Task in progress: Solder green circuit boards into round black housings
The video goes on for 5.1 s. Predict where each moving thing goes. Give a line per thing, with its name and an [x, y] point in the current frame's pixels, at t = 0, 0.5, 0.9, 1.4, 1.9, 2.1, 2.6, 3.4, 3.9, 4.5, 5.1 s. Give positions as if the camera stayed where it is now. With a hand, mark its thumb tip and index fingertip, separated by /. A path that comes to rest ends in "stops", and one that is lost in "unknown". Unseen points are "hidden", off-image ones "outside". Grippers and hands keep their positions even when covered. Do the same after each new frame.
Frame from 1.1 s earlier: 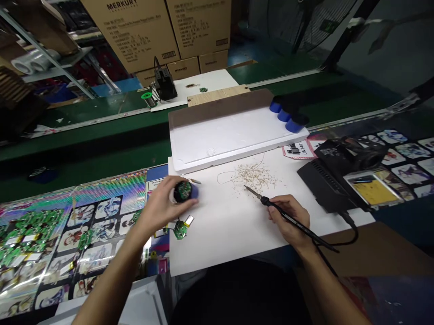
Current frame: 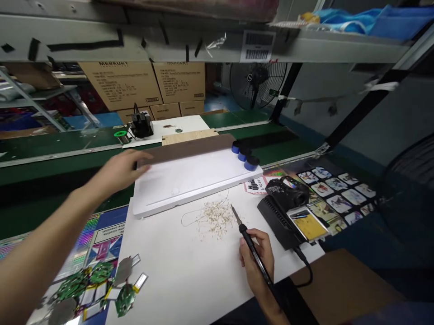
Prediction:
black soldering iron: [256, 255] [261, 267] [258, 261] [206, 270] [211, 263] [202, 253] [179, 245] [206, 230] [199, 238] [188, 253] [190, 249]
round housing with fitted circuit board: [83, 203] [54, 217] stops
round black and blue housing: [252, 162] [248, 165] [192, 223] [163, 267] [163, 267] [163, 267] [163, 267] [161, 266] [164, 255] [159, 254] [157, 255]
green circuit board with battery: hidden hidden hidden [122, 270] [117, 243] [150, 235] [154, 237] [189, 227] [182, 240] [174, 257] [168, 255]
right hand: [242, 238]/[246, 234] [250, 250]/[247, 239] [239, 241]/[238, 239] [188, 276]/[185, 254] [192, 262]/[193, 245] [179, 259]/[183, 241] [160, 253]/[158, 236] [190, 242]/[192, 223] [187, 253]/[181, 235] [177, 263]/[167, 255] [181, 260]/[171, 248]

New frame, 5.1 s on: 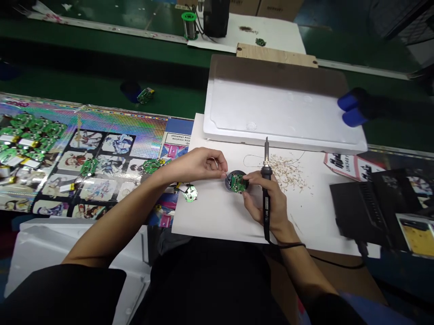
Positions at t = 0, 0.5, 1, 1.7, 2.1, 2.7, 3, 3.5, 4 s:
black soldering iron: [266, 191] [271, 190] [270, 186] [268, 189] [302, 194] [313, 203] [305, 205] [301, 206] [300, 206]
left hand: [229, 179]/[227, 172] [240, 186]/[238, 183] [242, 187]/[240, 185] [242, 183]/[240, 183] [233, 185]/[234, 190] stops
right hand: [245, 193]/[250, 181] [249, 186]/[253, 178] [246, 181]/[254, 175] [245, 183]/[251, 180] [298, 192]/[301, 171] [296, 195]/[296, 189] [283, 200]/[283, 193] [277, 201]/[276, 196] [278, 201]/[278, 195]

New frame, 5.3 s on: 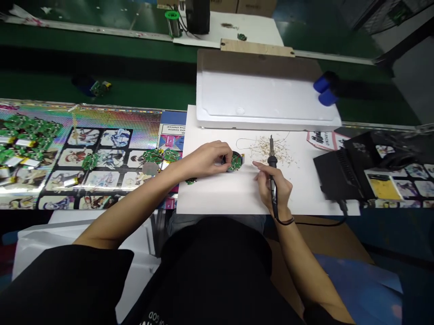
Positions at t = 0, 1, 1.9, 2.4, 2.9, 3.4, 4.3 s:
black soldering iron: [273, 179] [272, 174] [256, 166] [283, 168] [294, 197] [289, 197] [288, 201]
right hand: [261, 173]/[258, 167] [259, 175]/[257, 166] [239, 169]/[240, 160] [276, 169]/[275, 153] [275, 190]/[276, 182] [269, 188]/[268, 179] [264, 190]/[263, 181]

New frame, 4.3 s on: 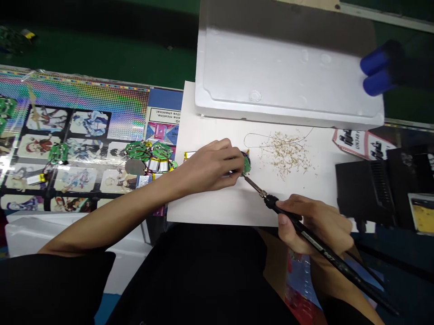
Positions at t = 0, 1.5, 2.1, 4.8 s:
black soldering iron: [309, 237] [322, 201] hidden hidden
round black and blue housing: [242, 163] [242, 163] [244, 164] [107, 49]
green circuit board with battery: [245, 164] [252, 165] [253, 165] [98, 37]
round black and blue housing: [379, 81] [379, 81] [379, 81] [403, 68]
round black and blue housing: [376, 61] [376, 61] [376, 61] [387, 48]
left hand: [241, 170]/[240, 175] [240, 170]/[240, 175] [239, 172]/[240, 176] [385, 95]/[393, 65]
right hand: [275, 210]/[277, 203] [313, 185]/[312, 183] unknown

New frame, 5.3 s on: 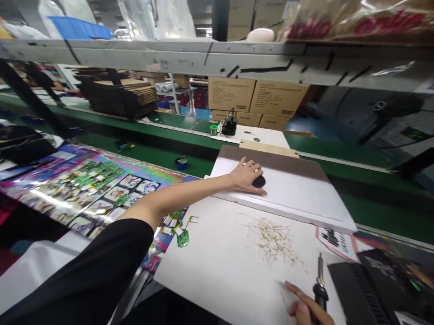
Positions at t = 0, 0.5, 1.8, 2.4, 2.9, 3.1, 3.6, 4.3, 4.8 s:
black soldering iron: hidden hidden [264, 250] [246, 239] [267, 248] [266, 248] [255, 249] [250, 248] [247, 244]
round black and blue housing: [258, 181] [220, 254] [212, 246] [212, 246] [212, 247] [220, 240] stops
green circuit board with battery: [183, 238] hidden [233, 236] [233, 237] [251, 243] [249, 241] [239, 250] [226, 250] [228, 249]
left hand: [266, 191]/[261, 175] [225, 280]/[229, 242] [240, 209]/[236, 203] [232, 229]/[230, 219] [209, 273]/[228, 233] [215, 256]/[235, 232] [222, 244]/[225, 244] [224, 235]/[221, 236] [224, 239]/[224, 233]

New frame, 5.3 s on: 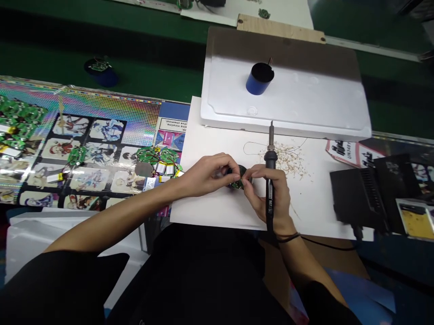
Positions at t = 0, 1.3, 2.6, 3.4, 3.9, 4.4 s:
black soldering iron: [270, 181] [306, 202] [320, 189] [263, 184] [263, 185] [273, 182]
right hand: [245, 181]/[253, 177] [284, 199]/[283, 192] [311, 183]/[313, 174] [237, 182]/[243, 178] [240, 189]/[244, 183] [247, 190]/[253, 181]

